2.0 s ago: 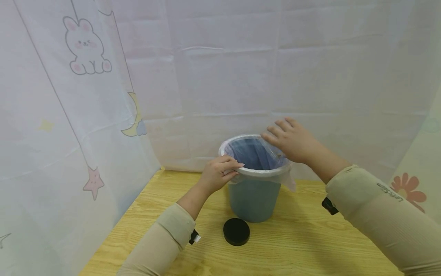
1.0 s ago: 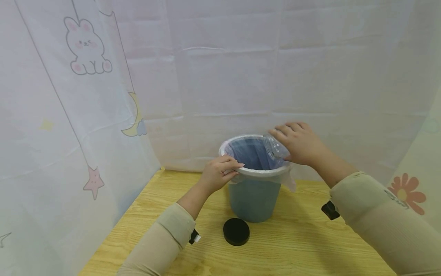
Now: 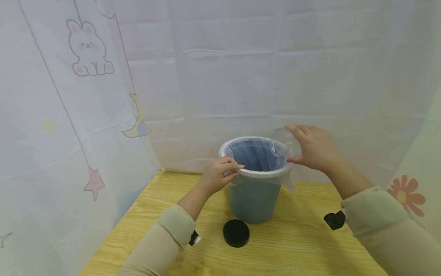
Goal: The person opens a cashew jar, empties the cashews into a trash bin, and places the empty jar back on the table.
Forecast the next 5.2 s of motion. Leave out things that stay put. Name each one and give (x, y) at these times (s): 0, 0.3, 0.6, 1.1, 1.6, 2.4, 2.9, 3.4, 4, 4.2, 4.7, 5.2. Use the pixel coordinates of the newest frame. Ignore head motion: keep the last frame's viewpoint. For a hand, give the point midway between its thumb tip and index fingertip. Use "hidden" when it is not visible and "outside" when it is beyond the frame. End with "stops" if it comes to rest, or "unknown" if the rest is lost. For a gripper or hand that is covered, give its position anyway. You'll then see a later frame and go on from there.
clear plastic jar: (285, 143) (288, 144) (291, 145) (298, 150) (308, 161) (307, 190) (303, 203) (298, 214) (292, 223) (289, 227) (284, 231) (282, 233)
right hand: (292, 144) (294, 145) (297, 146) (301, 148) (312, 155) (313, 185) (309, 198) (304, 208) (298, 218) (296, 223) (290, 227) (288, 229)

